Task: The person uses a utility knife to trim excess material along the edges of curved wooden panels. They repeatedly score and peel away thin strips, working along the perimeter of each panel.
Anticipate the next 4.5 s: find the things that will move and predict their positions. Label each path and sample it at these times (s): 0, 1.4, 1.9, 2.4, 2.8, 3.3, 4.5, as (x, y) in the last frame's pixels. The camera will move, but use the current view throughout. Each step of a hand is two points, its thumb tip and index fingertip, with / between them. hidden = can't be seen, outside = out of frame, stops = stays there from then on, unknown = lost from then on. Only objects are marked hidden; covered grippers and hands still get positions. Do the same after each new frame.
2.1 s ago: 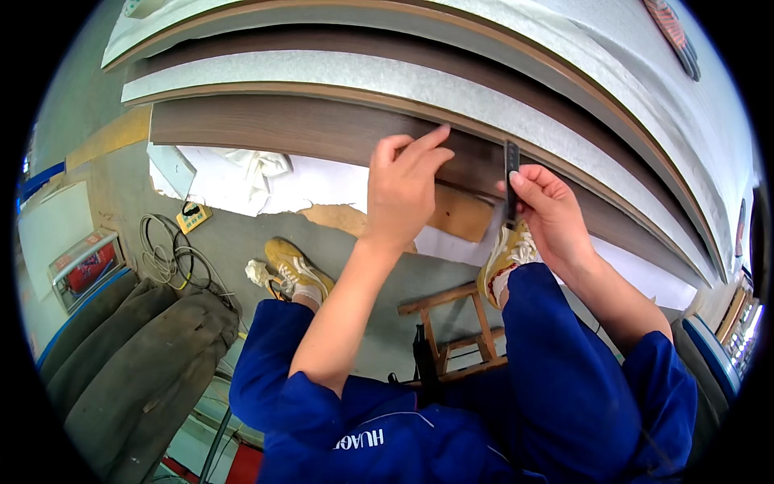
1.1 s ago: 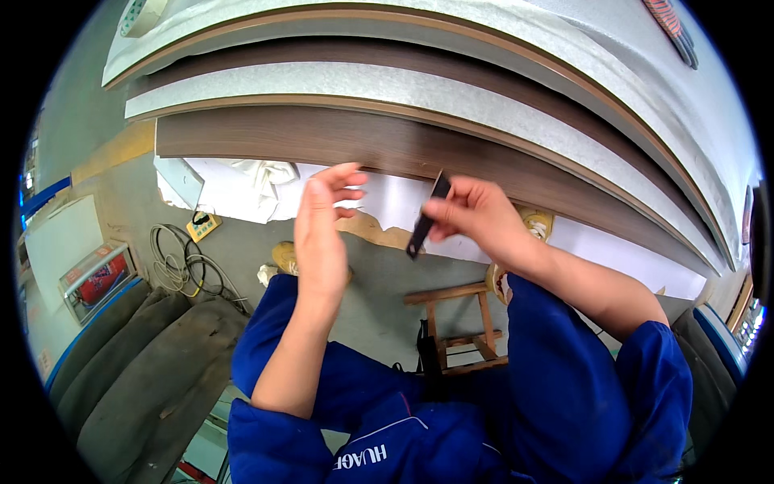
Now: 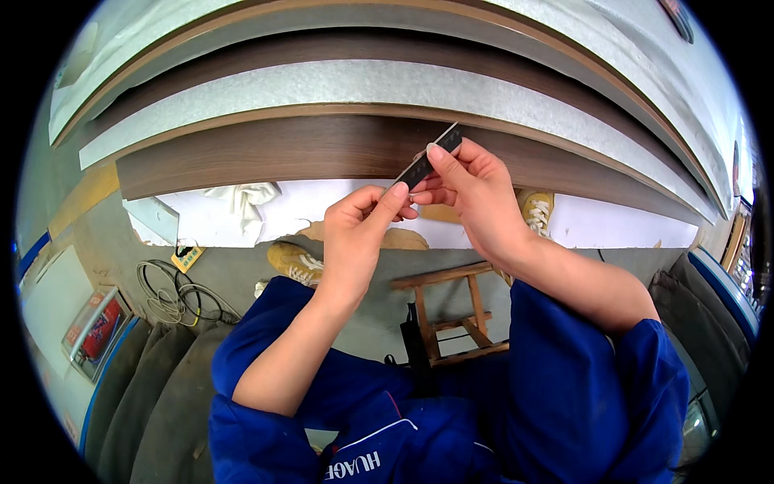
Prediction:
black utility knife blade: (427, 159) (419, 145) (407, 147) (388, 145) (383, 144) (371, 145) (429, 272)
left hand: (400, 185)/(410, 203) (394, 165)/(403, 187) (384, 166)/(392, 192) (367, 166)/(374, 193) (360, 166)/(365, 190) (346, 167)/(355, 198) (392, 272)/(390, 275)
right hand: (436, 147)/(423, 162) (444, 118)/(422, 151) (427, 114)/(408, 147) (413, 112)/(391, 148) (404, 113)/(381, 144) (390, 113)/(372, 148) (442, 269)/(443, 261)

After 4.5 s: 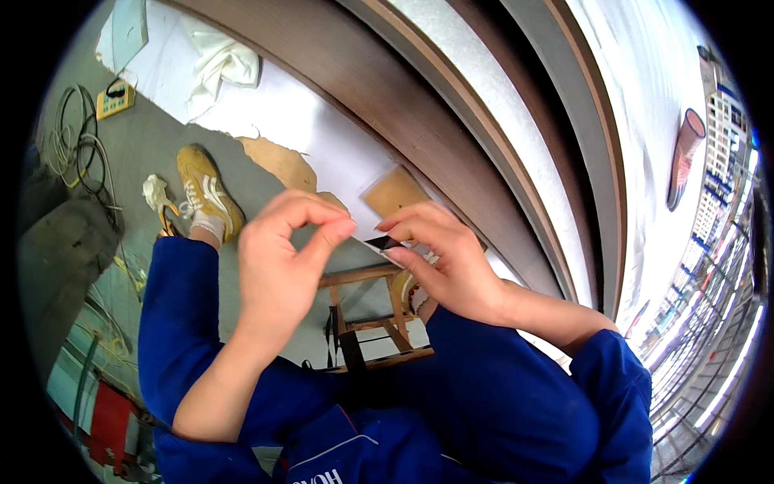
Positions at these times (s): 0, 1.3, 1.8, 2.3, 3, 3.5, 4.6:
black utility knife blade: (380, 246) (479, 96) (478, 98) (484, 109) (501, 132) (484, 100) (506, 131)
left hand: (344, 225)/(339, 226) (323, 290)/(323, 269) (323, 289)/(323, 271) (325, 283)/(326, 267) (328, 278)/(328, 264) (327, 281)/(327, 262) (361, 268)/(372, 237)
right hand: (390, 251)/(396, 244) (506, 117)/(490, 97) (504, 123)/(491, 105) (509, 133)/(499, 116) (527, 159)/(515, 140) (516, 129)/(495, 103) (531, 158)/(516, 136)

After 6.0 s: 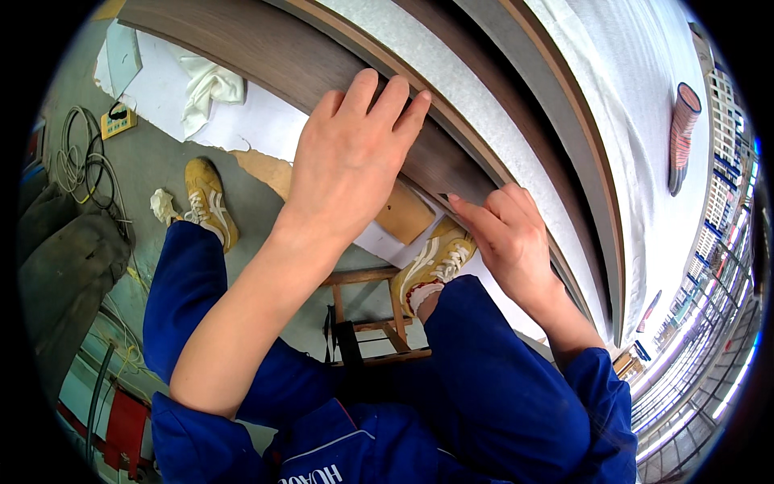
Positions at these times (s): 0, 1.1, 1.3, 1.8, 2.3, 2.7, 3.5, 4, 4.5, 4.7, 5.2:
black utility knife blade: (445, 197) (441, 197) (440, 197) (440, 200) (438, 204) (432, 208) (418, 225) (418, 223) (412, 225) (410, 228) (401, 227)
left hand: (382, 135)/(414, 94) (405, 144)/(420, 115) (407, 148)/(417, 120) (413, 180)/(424, 159) (402, 162)/(414, 139) (387, 160)/(390, 150) (380, 152)/(384, 144) (385, 157)/(385, 150) (353, 139)/(360, 131) (286, 99)/(287, 76) (333, 118)/(342, 96)
right hand: (473, 222)/(461, 202) (468, 222)/(457, 203) (461, 215)/(458, 204) (471, 227)/(455, 204) (469, 232)/(453, 209) (463, 239)/(446, 216) (445, 250)/(431, 230) (445, 248)/(430, 228) (442, 249)/(425, 228) (440, 253)/(421, 229) (430, 247)/(411, 228)

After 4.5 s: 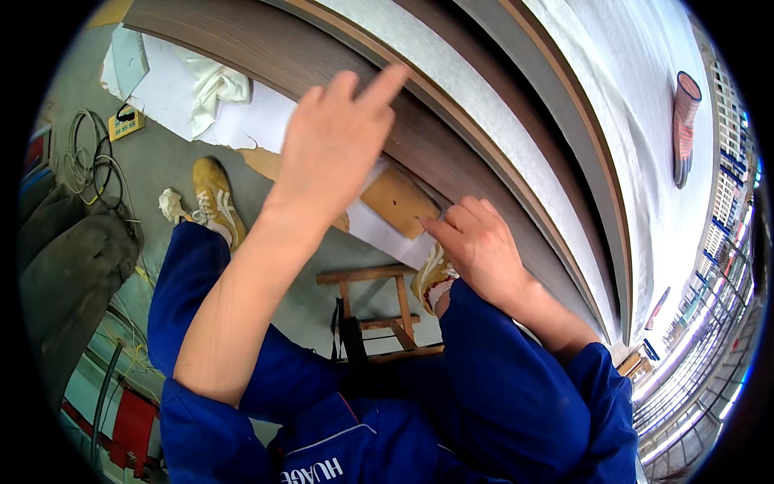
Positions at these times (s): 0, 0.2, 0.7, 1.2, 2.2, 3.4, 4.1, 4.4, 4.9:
black utility knife blade: (418, 219) (416, 221) (407, 221) (397, 222) (421, 65) outside outside outside (345, 2)
left hand: (358, 134)/(365, 126) (293, 96)/(293, 74) (339, 114)/(347, 92) (344, 126)/(347, 116) (367, 298)/(367, 291) (364, 283)/(372, 252) (376, 274)/(375, 243) (370, 279)/(380, 246) (370, 276)/(383, 244)
right hand: (448, 243)/(430, 221) (446, 247)/(426, 222) (436, 241)/(417, 221) (420, 238)/(407, 227) (450, 85)/(430, 58) outside outside outside outside

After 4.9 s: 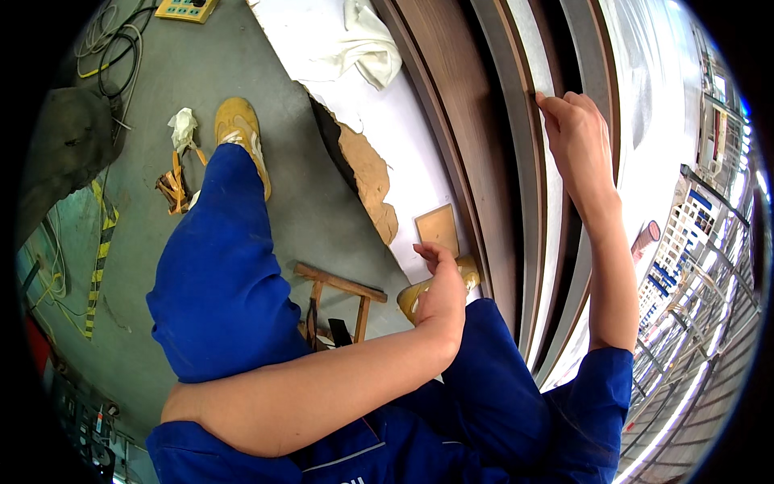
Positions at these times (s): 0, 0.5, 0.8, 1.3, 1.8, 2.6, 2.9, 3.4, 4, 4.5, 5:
black utility knife blade: (535, 96) (532, 102) (534, 110) (539, 129) (539, 138) (542, 162) (541, 164) (542, 171) (542, 179) (544, 191) (517, 229)
right hand: (548, 104)/(542, 95) (545, 111)/(543, 108) (547, 122)/(543, 114) (553, 141)/(547, 131) (552, 149)/(549, 144) (554, 174)/(550, 167) (548, 171)/(553, 172) (549, 179)/(551, 176) (552, 194)/(551, 186) (553, 203)/(552, 196) (532, 252)/(529, 221)

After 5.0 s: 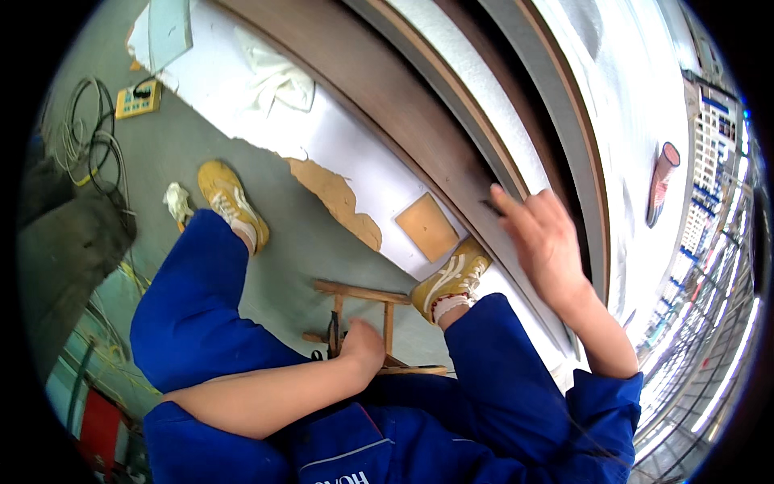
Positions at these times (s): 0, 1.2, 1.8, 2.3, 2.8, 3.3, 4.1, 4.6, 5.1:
black utility knife blade: (492, 208) (341, 359) (358, 278) (441, 153) (449, 152) (448, 143) (434, 126) (423, 109) (404, 90)
left hand: (367, 352)/(361, 342) (309, 347)/(347, 299) (324, 218)/(308, 201) (243, 189)/(252, 165) (246, 191)/(256, 167) (242, 194)/(251, 171) (240, 194)/(249, 171) (240, 194)/(249, 172) (241, 180)/(250, 175)
right hand: (517, 229)/(502, 196) (345, 367)/(356, 364) (353, 287)/(360, 291) (461, 153)/(469, 156) (472, 150)/(480, 153) (472, 142)/(478, 146) (460, 124)/(466, 130) (445, 106)/(453, 112) (429, 85)/(436, 91)

